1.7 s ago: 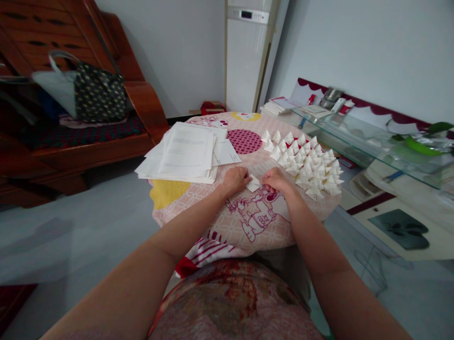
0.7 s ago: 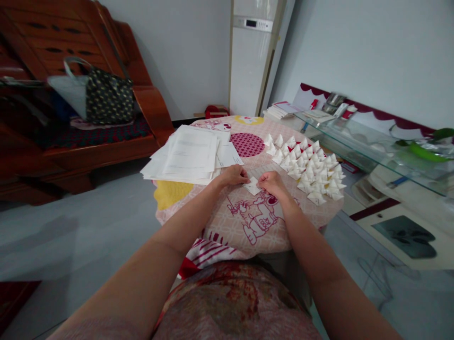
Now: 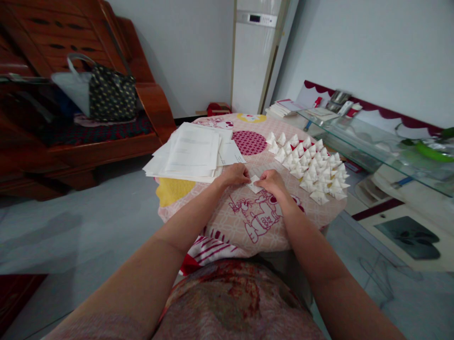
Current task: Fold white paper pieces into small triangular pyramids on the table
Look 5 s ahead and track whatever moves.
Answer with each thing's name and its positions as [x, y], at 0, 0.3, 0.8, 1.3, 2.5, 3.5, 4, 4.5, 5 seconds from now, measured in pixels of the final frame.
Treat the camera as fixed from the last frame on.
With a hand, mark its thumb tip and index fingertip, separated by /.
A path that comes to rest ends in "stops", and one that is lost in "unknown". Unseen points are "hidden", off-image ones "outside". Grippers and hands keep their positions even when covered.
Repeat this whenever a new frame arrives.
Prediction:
small folded white paper: [255, 184] [255, 184] [255, 183] [254, 183] [254, 187] [262, 177] stops
left hand: [248, 181]/[246, 183] [248, 182]/[247, 180] [248, 184]/[248, 180] [242, 184]/[248, 180] [255, 182]/[249, 183] [258, 177]/[254, 177] [259, 176]/[257, 171] [259, 171]/[254, 170] [261, 172]/[255, 176]
right hand: [255, 184]/[259, 183] [253, 184]/[259, 183] [253, 184]/[259, 183] [258, 185]/[260, 184] [260, 186]/[263, 186] [264, 176]/[262, 179] [265, 175]/[266, 178] stops

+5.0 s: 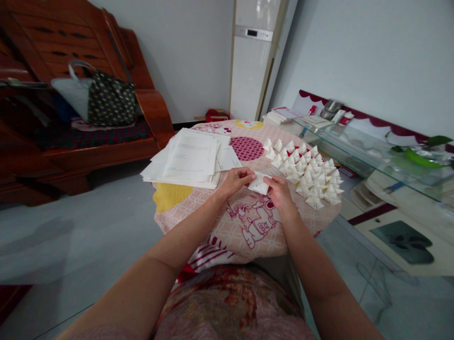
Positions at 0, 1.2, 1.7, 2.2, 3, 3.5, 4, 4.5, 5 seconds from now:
small folded white paper: [260, 183] [253, 191] [255, 192] [254, 193] [260, 190] stops
left hand: [258, 178]/[252, 181] [254, 179]/[249, 186] [254, 181]/[248, 187] [254, 182]/[251, 187] [259, 188]/[253, 191] [257, 190]/[252, 192] [256, 193]/[255, 195] [254, 193]/[254, 194] [252, 194]/[256, 187]
right hand: [262, 178]/[263, 181] [256, 185]/[258, 186] [257, 185]/[259, 186] [256, 184]/[259, 186] [263, 181]/[265, 183] [261, 183]/[263, 185] stops

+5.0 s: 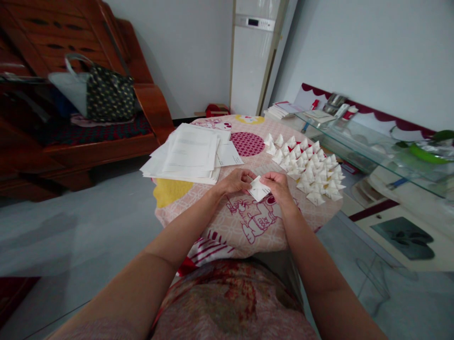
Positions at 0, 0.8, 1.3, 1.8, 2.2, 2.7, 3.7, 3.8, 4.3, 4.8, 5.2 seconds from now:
small folded white paper: [259, 189] [257, 188] [255, 186] [254, 185] [255, 178] [258, 177] [252, 187] [253, 188] [257, 186] stops
left hand: [252, 190]/[256, 183] [260, 187]/[255, 189] [256, 184]/[252, 187] [255, 184]/[252, 186] [255, 177]/[253, 179] [255, 178]/[253, 178] [249, 184]/[254, 182] [249, 184]/[254, 185] [252, 193]/[251, 195] [249, 187]/[246, 192] [248, 187]/[245, 191]
right hand: [260, 180]/[261, 182] [259, 179]/[261, 182] [258, 186]/[259, 188] [260, 186]/[261, 188] [260, 179]/[259, 182] [261, 176]/[266, 184] [258, 194]/[254, 199] [258, 194]/[255, 199] [263, 192]/[260, 197] [264, 185]/[265, 190] [263, 186]/[265, 189]

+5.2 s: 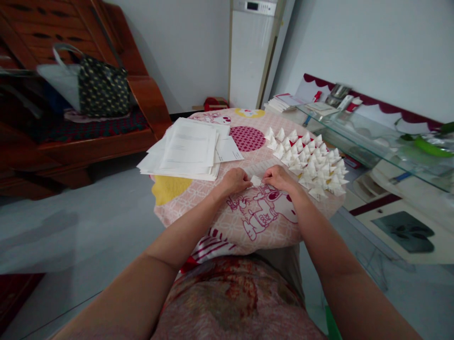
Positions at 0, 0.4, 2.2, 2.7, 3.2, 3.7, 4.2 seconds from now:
left hand: [249, 184]/[246, 187] [248, 184]/[245, 186] [253, 185]/[257, 189] [248, 184]/[258, 184] [246, 186]/[256, 181] [247, 187]/[256, 183] [247, 184]/[256, 174]
right hand: [264, 181]/[265, 185] [264, 181]/[264, 184] [268, 184]/[266, 184] [258, 184]/[257, 183] [253, 187]/[255, 183] [258, 185]/[258, 184] [267, 176]/[266, 177]

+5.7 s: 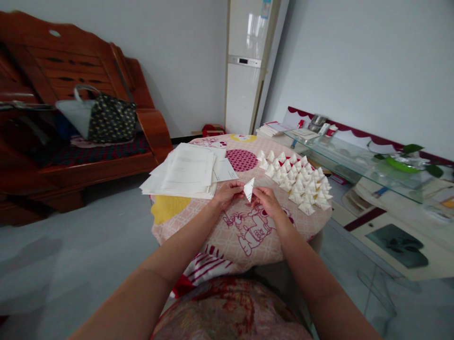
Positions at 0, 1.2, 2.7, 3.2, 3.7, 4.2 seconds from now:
small folded white paper: [249, 189] [249, 190] [247, 195] [247, 192] [247, 194] [246, 198]
right hand: [251, 190]/[248, 195] [250, 191]/[251, 195] [247, 197]/[249, 204] [248, 196]/[250, 203] [250, 198]/[253, 206] [247, 200]/[251, 207]

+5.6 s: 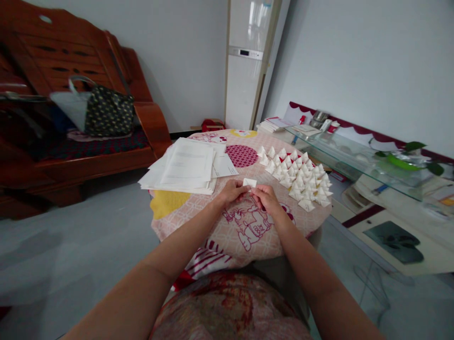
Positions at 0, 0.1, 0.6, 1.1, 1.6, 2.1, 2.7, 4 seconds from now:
small folded white paper: [250, 183] [249, 183] [249, 185] [248, 188] [246, 189] [246, 194] [247, 189] [250, 194]

